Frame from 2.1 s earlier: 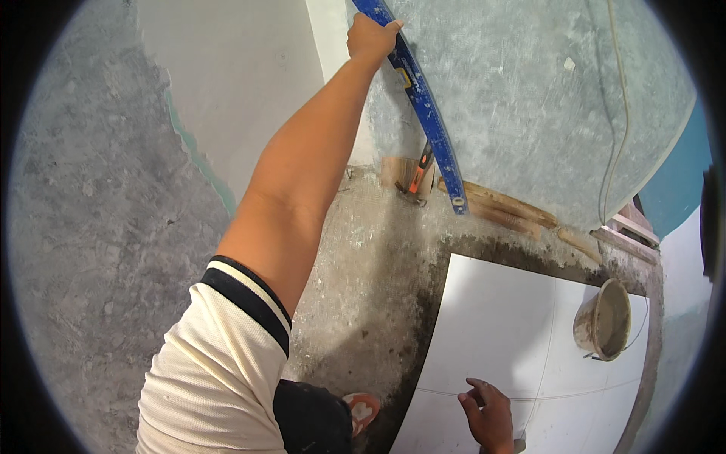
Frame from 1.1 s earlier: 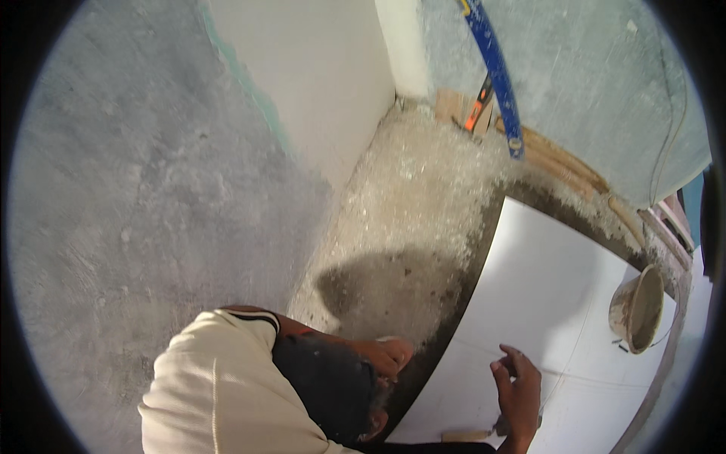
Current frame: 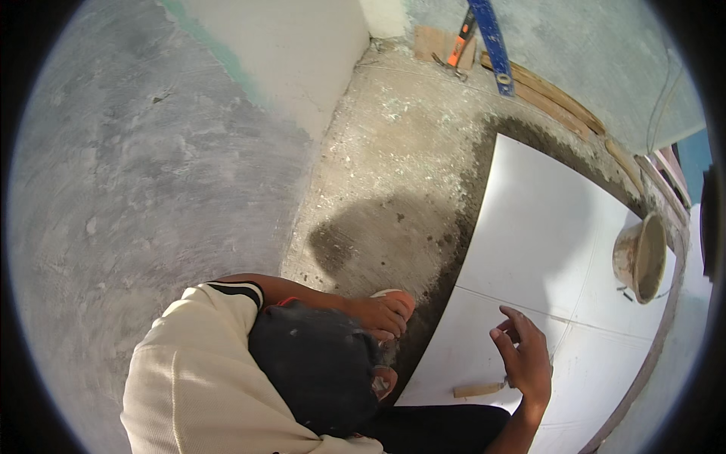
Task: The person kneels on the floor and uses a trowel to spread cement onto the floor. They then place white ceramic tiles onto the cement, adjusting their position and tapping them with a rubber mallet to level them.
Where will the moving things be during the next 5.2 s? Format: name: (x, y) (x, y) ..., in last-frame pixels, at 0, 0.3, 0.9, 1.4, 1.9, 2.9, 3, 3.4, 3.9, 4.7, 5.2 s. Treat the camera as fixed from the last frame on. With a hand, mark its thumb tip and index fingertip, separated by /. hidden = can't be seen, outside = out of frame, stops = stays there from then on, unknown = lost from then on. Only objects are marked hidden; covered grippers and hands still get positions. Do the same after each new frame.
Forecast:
gray cement-coated bucket: (640, 258) (640, 258) (640, 258) (640, 258) (640, 258) (640, 258) (643, 255) (641, 256) hidden outside outside
left hand: (391, 338)/(396, 336) (389, 338)/(397, 336) (390, 338)/(398, 336) (385, 337)/(393, 335) (383, 336)/(394, 335) (385, 337)/(395, 334) (385, 336)/(396, 333) (330, 308)/(333, 301) (205, 311)/(215, 305) (244, 73)/(258, 109) outside
right hand: (495, 333)/(504, 312) (494, 333)/(504, 311) (494, 333)/(504, 310) (489, 330)/(499, 306) (490, 330)/(500, 309) (678, 262)/(687, 274) (679, 250)/(682, 260) (665, 251)/(659, 263) unknown

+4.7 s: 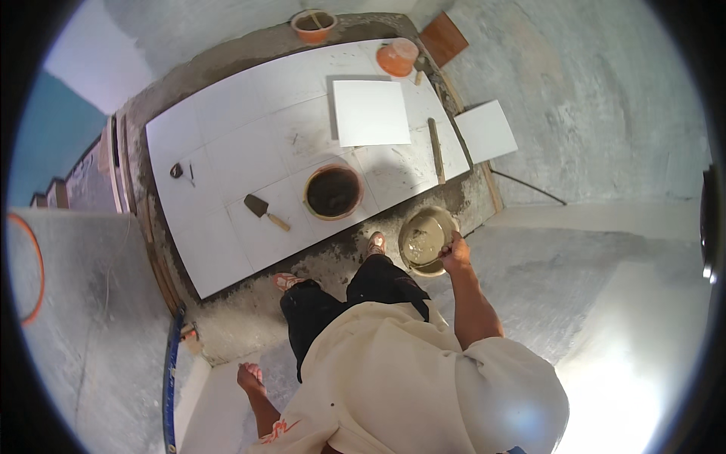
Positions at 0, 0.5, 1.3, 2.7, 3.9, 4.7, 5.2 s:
gray cement-coated bucket: (429, 241) (456, 254) (514, 224) (492, 132) (421, 94) stops
left hand: (242, 360)/(247, 359) (305, 276)/(304, 278) (417, 197)/(412, 201) (506, 205)/(483, 209) (503, 204)/(482, 210) (500, 199)/(485, 208) (508, 195)/(492, 202)
right hand: (448, 230)/(448, 237) (481, 250)/(480, 255) (536, 219)/(536, 221) (497, 122)/(498, 126) (455, 121)/(453, 117) (524, 171)/(519, 172) (524, 160)/(520, 163)

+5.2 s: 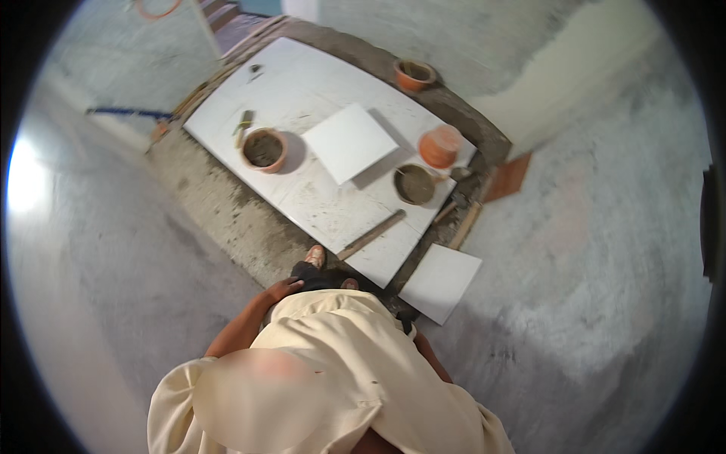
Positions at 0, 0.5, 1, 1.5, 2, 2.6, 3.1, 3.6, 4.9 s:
orange bucket with yellow handle: (264, 150) (264, 150) (264, 150) (264, 150) (264, 150) (264, 150) (264, 150) (256, 146) (156, 151)
left hand: (302, 282)/(297, 279) (300, 285)/(296, 283) (282, 287)/(278, 287) (251, 278)/(253, 284) (226, 273)/(230, 279) (186, 236)/(193, 248) (173, 204)/(180, 211) (170, 196)/(175, 202) (150, 167)/(154, 175)
right hand: (397, 316)/(395, 316) (427, 306)/(427, 305) (422, 295)/(423, 295) (380, 244)/(384, 246) (302, 189)/(308, 191) (243, 143)/(253, 144) (247, 134)/(252, 138) (250, 134)/(256, 140) (167, 120)/(169, 122)

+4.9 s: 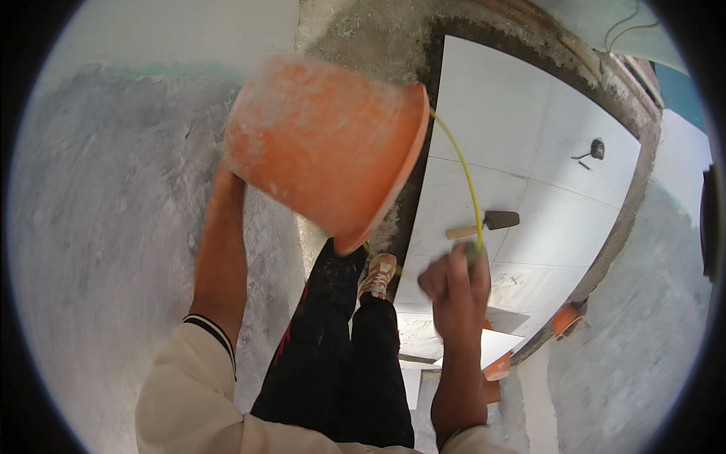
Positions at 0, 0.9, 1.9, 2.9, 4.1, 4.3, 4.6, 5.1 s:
orange bucket with yellow handle: (329, 148) (330, 108) (470, 277) (554, 254) stops
left hand: (280, 113)/(278, 114) (225, 100)/(256, 93) (339, 321)/(327, 289) (343, 320)/(333, 292) (363, 320)/(363, 291) (391, 310)/(391, 290) (424, 356)/(425, 331) (383, 379)/(385, 357)
right hand: (455, 250)/(450, 256) (391, 146)/(409, 146) (461, 322)/(462, 325) (411, 339)/(413, 333) (361, 413)/(361, 403) (348, 418)/(350, 408) (335, 413)/(334, 403) (331, 415)/(330, 407)

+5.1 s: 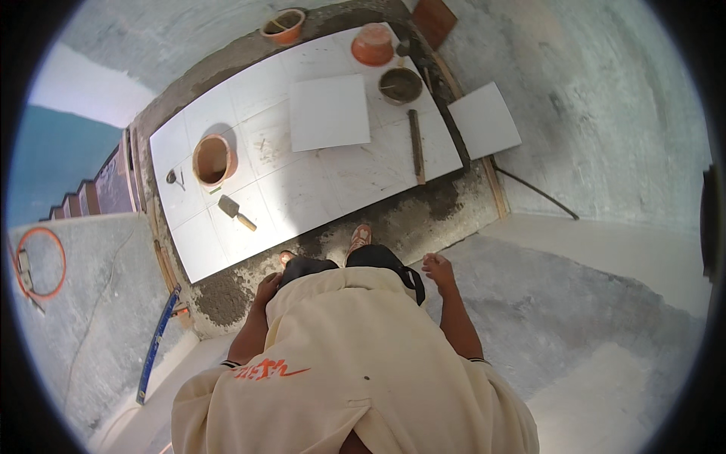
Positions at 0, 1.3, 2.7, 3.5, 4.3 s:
white square ceramic tile: (484, 120) (484, 120) (484, 120) (475, 124) (502, 76)
left hand: (277, 271)/(275, 270) (435, 183)/(425, 182) (480, 198)/(455, 194) (478, 198)/(454, 196) (416, 205)/(411, 212)
right hand: (425, 258)/(425, 258) (532, 248)/(528, 250) (497, 123)/(507, 119) (486, 132)/(489, 132) (513, 82)/(519, 82)

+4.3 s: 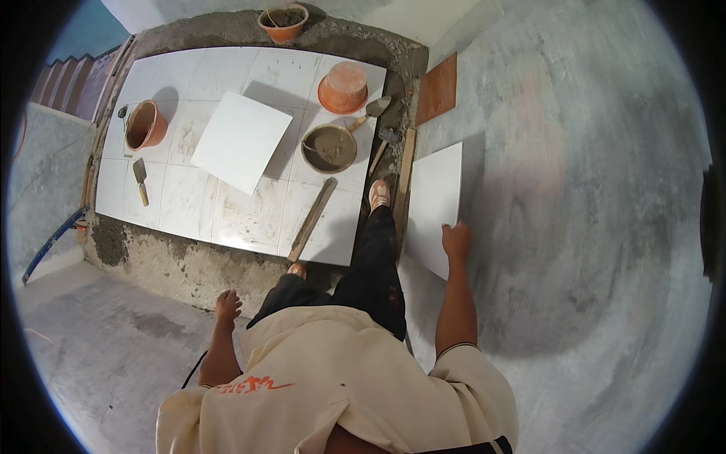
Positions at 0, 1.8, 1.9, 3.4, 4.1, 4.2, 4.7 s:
gray cement-coated bucket: (329, 149) (329, 149) (329, 149) (407, 79) (399, 72) (389, 87) (329, 128)
white square ceramic tile: (434, 209) (437, 91) stops
left hand: (234, 290)/(233, 291) (345, 351)/(338, 352) (346, 351)/(339, 352) (343, 321)/(344, 326) (365, 334)/(360, 338) (365, 335)/(360, 338) (370, 348)/(370, 348)
right hand: (443, 225)/(453, 228) (391, 121)/(390, 119) (377, 131)/(377, 128) (411, 62)/(417, 69) (405, 56)/(408, 61) (396, 68)/(399, 73) (334, 124)/(334, 127)

